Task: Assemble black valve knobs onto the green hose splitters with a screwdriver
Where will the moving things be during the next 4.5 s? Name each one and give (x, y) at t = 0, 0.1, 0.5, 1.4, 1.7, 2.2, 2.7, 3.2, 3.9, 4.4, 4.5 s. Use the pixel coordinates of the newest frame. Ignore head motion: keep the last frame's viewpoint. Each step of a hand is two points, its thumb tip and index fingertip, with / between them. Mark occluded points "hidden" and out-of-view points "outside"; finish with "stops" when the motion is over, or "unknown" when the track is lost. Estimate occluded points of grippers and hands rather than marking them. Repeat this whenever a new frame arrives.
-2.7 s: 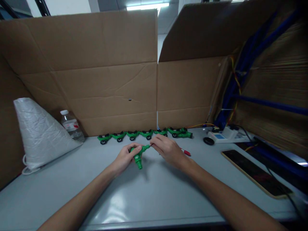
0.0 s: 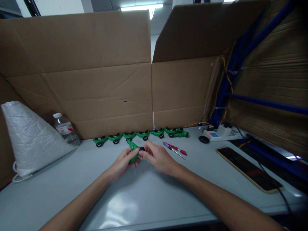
green Y-shaped hose splitter: (135, 153) (135, 151) (132, 148) (128, 152) (126, 152) (128, 151) (128, 150) (128, 151) (129, 151) (130, 153) (131, 154)
red screwdriver: (179, 150) (179, 150) (158, 142) (160, 134) (144, 150) (145, 148) (142, 150) (144, 150) (144, 150) (144, 153) (143, 154)
black threaded collar: (141, 151) (142, 153) (140, 146) (134, 149) (132, 149) (134, 146) (134, 146) (134, 149) (135, 151) (136, 155) (137, 155)
left hand: (139, 149)/(141, 155) (140, 151)/(141, 151) (140, 149)/(139, 146) (132, 145)/(136, 153) (131, 146)/(132, 154) (132, 144)/(132, 148) (132, 143)/(131, 152) (133, 145)/(131, 155) (134, 146)/(135, 155) (137, 149)/(135, 159) (137, 148)/(136, 160)
right hand: (140, 152)/(146, 154) (140, 148)/(145, 158) (153, 142)/(157, 144) (160, 135)/(159, 137) (146, 152)/(146, 153) (146, 150)/(146, 152) (147, 153)/(145, 157) (146, 151)/(146, 153) (146, 151)/(148, 153) (145, 154)/(147, 157) (145, 154)/(148, 157)

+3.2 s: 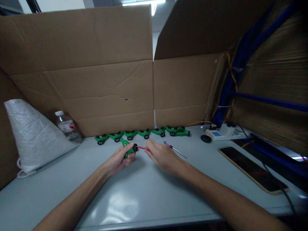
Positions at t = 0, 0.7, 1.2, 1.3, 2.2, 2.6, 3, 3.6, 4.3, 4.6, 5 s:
green Y-shaped hose splitter: (129, 150) (130, 149) (130, 151) (132, 153) (135, 155) (135, 155) (136, 154) (136, 152) stops
red screwdriver: (145, 149) (145, 148) (145, 151) (144, 153) (150, 154) (151, 154) (153, 155) (152, 153) (176, 147) (177, 148) (173, 148)
black threaded collar: (135, 148) (136, 149) (137, 153) (138, 154) (141, 156) (141, 157) (142, 156) (142, 154) (144, 153) stops
left hand: (134, 143)/(132, 153) (135, 144)/(136, 154) (138, 147)/(136, 157) (138, 147)/(137, 158) (142, 150)/(139, 161) (142, 150)/(139, 162) (141, 149)/(138, 161) (142, 148)/(138, 161) (143, 146)/(139, 160) (142, 146)/(140, 160) (142, 147)/(141, 155)
right hand: (147, 150)/(147, 152) (147, 150)/(149, 151) (146, 153)/(148, 155) (146, 153)/(149, 156) (145, 156)/(153, 157) (146, 156)/(154, 157) (145, 156)/(154, 159) (145, 155)/(154, 158) (146, 153)/(154, 154) (147, 152)/(154, 154) (147, 150)/(149, 152)

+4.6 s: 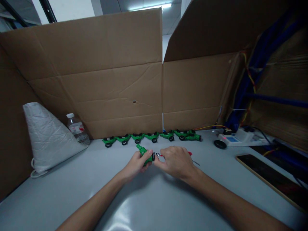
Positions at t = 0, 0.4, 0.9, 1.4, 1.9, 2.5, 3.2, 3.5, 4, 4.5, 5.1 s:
red screwdriver: (189, 153) (185, 153) (179, 149) hidden hidden hidden hidden hidden hidden hidden hidden
black threaded collar: (154, 157) (152, 155) (152, 155) (152, 155) (151, 151) (155, 152) (153, 151) (154, 152) (154, 154) (153, 154) (172, 148)
left hand: (152, 150)/(150, 164) (151, 151)/(150, 160) (148, 152)/(142, 159) (148, 153)/(147, 163) (150, 152)/(152, 150) (153, 152)/(154, 156) (151, 149)/(150, 157) (151, 150)/(150, 158) (150, 149)/(151, 160) (149, 149)/(149, 160) (145, 145)/(146, 159)
right hand: (157, 157)/(164, 159) (156, 154)/(158, 157) (155, 154)/(152, 151) (176, 148)/(173, 147) (169, 154)/(168, 157) (154, 159)/(154, 151) (154, 156)/(153, 153) (152, 157)/(153, 154) (159, 156)/(151, 153) (153, 160)/(153, 149) (173, 150)/(171, 149)

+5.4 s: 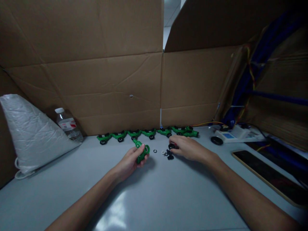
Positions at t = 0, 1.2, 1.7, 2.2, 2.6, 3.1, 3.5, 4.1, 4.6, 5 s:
red screwdriver: hidden (153, 149) (150, 149) (158, 156) (158, 156) (159, 156) (160, 153) (156, 150) (158, 155) (157, 157)
left hand: (145, 145)/(146, 155) (144, 144)/(147, 150) (140, 141)/(143, 151) (145, 145)/(147, 157) stops
right hand: (173, 150)/(172, 148) (161, 153)/(155, 153) (158, 151)/(155, 154) (151, 153)/(155, 156) (150, 154)/(155, 157) (149, 155)/(156, 160) (150, 154)/(160, 159) (150, 156)/(148, 150) (150, 159)/(146, 152) (152, 159)/(151, 156)

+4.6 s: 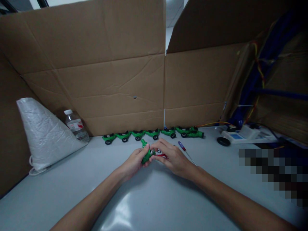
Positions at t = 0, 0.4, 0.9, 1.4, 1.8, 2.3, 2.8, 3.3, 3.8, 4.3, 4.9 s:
green Y-shaped hose splitter: (147, 153) (147, 154) (149, 156) (145, 148) (145, 147) (151, 152) (153, 150) (154, 151) (155, 153) (155, 154) (156, 159)
red screwdriver: (161, 155) (161, 157) (163, 154) (171, 146) (168, 145) (165, 147) (170, 144) (169, 142) (168, 144) (168, 147) (168, 150)
left hand: (150, 144)/(153, 157) (151, 146)/(154, 159) (151, 147)/(153, 160) (150, 147)/(151, 151) (152, 150)/(146, 151) (156, 155)/(151, 153) (150, 148)/(150, 141) (149, 149)/(149, 142) (152, 153)/(150, 149) (151, 153)/(149, 149) (154, 156)/(151, 151)
right hand: (154, 158)/(150, 152) (155, 158)/(154, 156) (163, 154)/(159, 155) (169, 146)/(169, 149) (167, 146)/(167, 149) (157, 150)/(153, 140) (159, 146)/(157, 144) (160, 145)/(157, 145) (161, 149)/(159, 148) (161, 151)/(158, 150) (162, 155)/(161, 157)

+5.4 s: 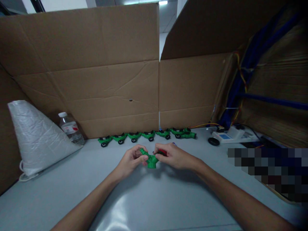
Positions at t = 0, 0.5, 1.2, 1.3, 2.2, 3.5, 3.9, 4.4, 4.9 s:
green Y-shaped hose splitter: (151, 160) (152, 161) (153, 168) (154, 169) (151, 175) (146, 173) stops
red screwdriver: (162, 151) (162, 152) (165, 156) (166, 156) (166, 152) (172, 137) (178, 138) (189, 151) (192, 156)
left hand: (149, 157)/(146, 154) (149, 158)/(147, 156) (149, 166)/(148, 162) (150, 166)/(148, 163) (146, 165)/(143, 166) (143, 157)/(141, 162) (144, 156)/(141, 162) (143, 158)/(141, 163) (144, 160)/(142, 166)
right hand: (157, 156)/(158, 159) (158, 157)/(159, 159) (162, 162)/(156, 164) (163, 163)/(157, 164) (163, 166)/(163, 164) (171, 137)/(172, 139) (176, 139)/(177, 141) (180, 144)/(181, 144) (180, 145)/(184, 148)

